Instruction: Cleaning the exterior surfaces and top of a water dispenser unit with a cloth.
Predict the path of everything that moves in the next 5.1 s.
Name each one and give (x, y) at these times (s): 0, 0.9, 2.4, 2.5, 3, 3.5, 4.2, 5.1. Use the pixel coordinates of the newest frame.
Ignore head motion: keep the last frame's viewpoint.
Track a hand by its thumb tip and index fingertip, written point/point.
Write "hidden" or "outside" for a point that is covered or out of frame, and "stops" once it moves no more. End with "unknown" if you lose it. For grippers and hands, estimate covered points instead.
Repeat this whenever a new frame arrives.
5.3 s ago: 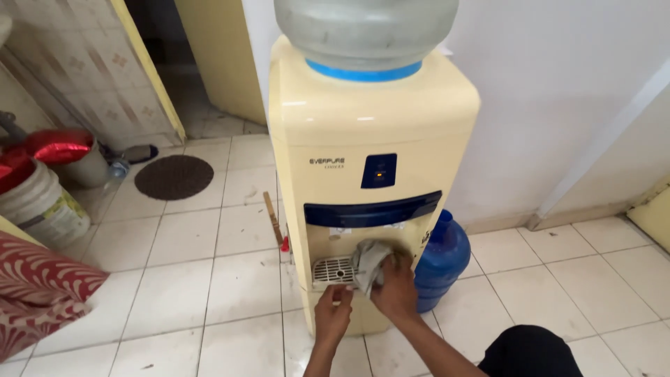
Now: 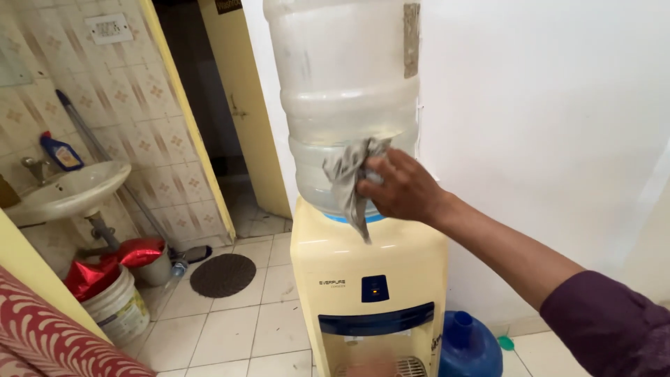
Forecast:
crumpled grey cloth: (351, 178) (366, 198) (301, 108) (300, 129) (355, 60) (347, 171) (332, 172) (345, 175)
left hand: outside/(349, 348) (381, 236)/(363, 199) (315, 101)/(277, 90) (313, 116)/(277, 102) (369, 46)/(331, 18) (358, 177)/(339, 159) (346, 171)/(326, 158) (361, 187)/(343, 162)
right hand: (372, 174)/(369, 177) (364, 230)/(367, 195) (398, 217)/(406, 220) (395, 215)/(410, 199) (374, 227)/(409, 184) (373, 226)/(405, 184) (370, 220)/(406, 179) (372, 227)/(405, 184)

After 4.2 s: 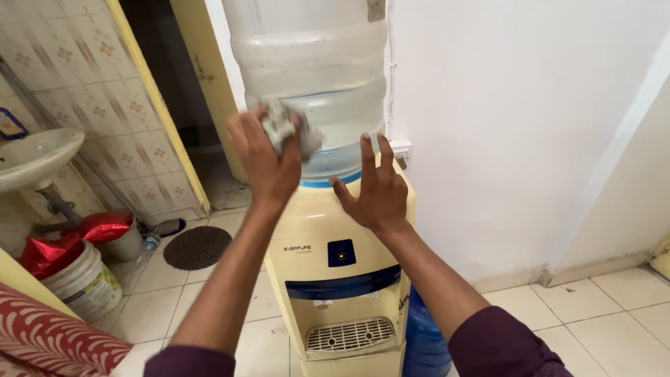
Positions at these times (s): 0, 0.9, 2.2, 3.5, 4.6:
crumpled grey cloth: (285, 126) (298, 129) (290, 165) (286, 39) (309, 152)
left hand: (300, 125)/(276, 110) (317, 141)/(294, 113) (301, 174)/(277, 154) (288, 50)/(251, 38) (311, 168)/(293, 136)
right hand: (332, 178)/(367, 132) (334, 185)/(365, 137) (319, 150)/(337, 108) (329, 156)/(338, 113) (326, 160)/(337, 114)

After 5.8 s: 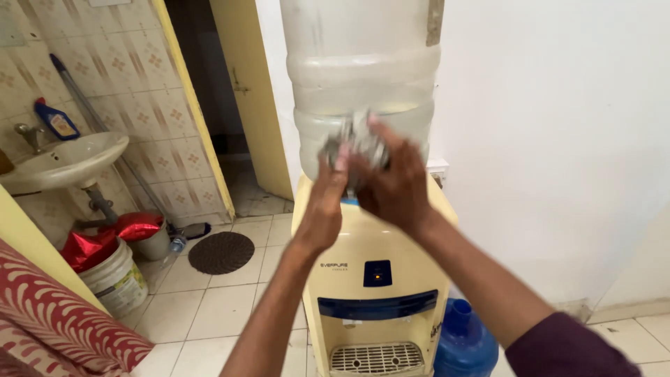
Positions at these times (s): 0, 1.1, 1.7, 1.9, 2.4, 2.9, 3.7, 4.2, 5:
crumpled grey cloth: (356, 147) outside outside outside outside outside outside outside outside
left hand: (335, 163)/(338, 140) outside outside outside outside outside outside outside outside
right hand: (349, 172)/(345, 143) outside outside outside outside outside outside outside outside

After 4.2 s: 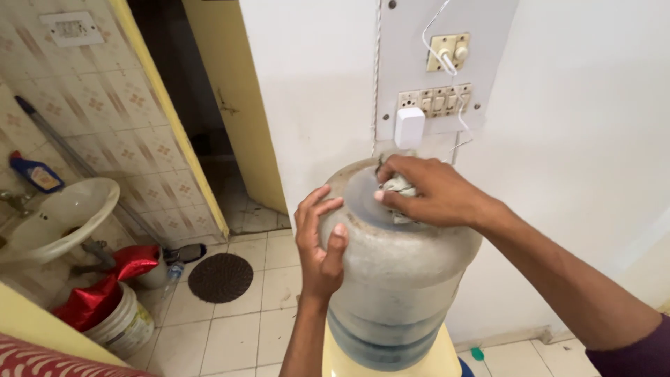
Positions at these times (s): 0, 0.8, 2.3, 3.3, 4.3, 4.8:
crumpled grey cloth: (398, 191) (342, 216) (375, 171) (409, 155) (418, 157) (423, 158)
left hand: (338, 226)/(337, 201) (335, 224)/(334, 201) (404, 159)/(365, 128) (407, 166)/(384, 161) (397, 167)/(370, 141) (386, 158)/(384, 156)
right hand: (379, 198)/(384, 178) (370, 252)/(351, 207) (381, 184)/(372, 168) (412, 194)/(413, 178) (362, 195)/(371, 186) (411, 175)/(424, 163)

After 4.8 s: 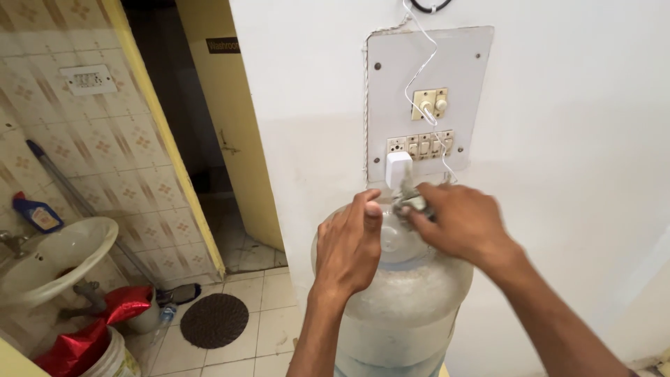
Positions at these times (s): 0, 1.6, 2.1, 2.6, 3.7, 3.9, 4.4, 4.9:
crumpled grey cloth: (412, 201) (413, 220) (415, 219) (396, 228) (385, 181) (363, 215) (386, 212) (352, 234)
left hand: (375, 205)/(375, 200) (429, 237)/(421, 213) (427, 237)/(418, 212) (403, 243)/(396, 210) (408, 252)/(369, 187) (403, 233)/(351, 185) (354, 202)/(362, 203) (337, 204)/(343, 201)

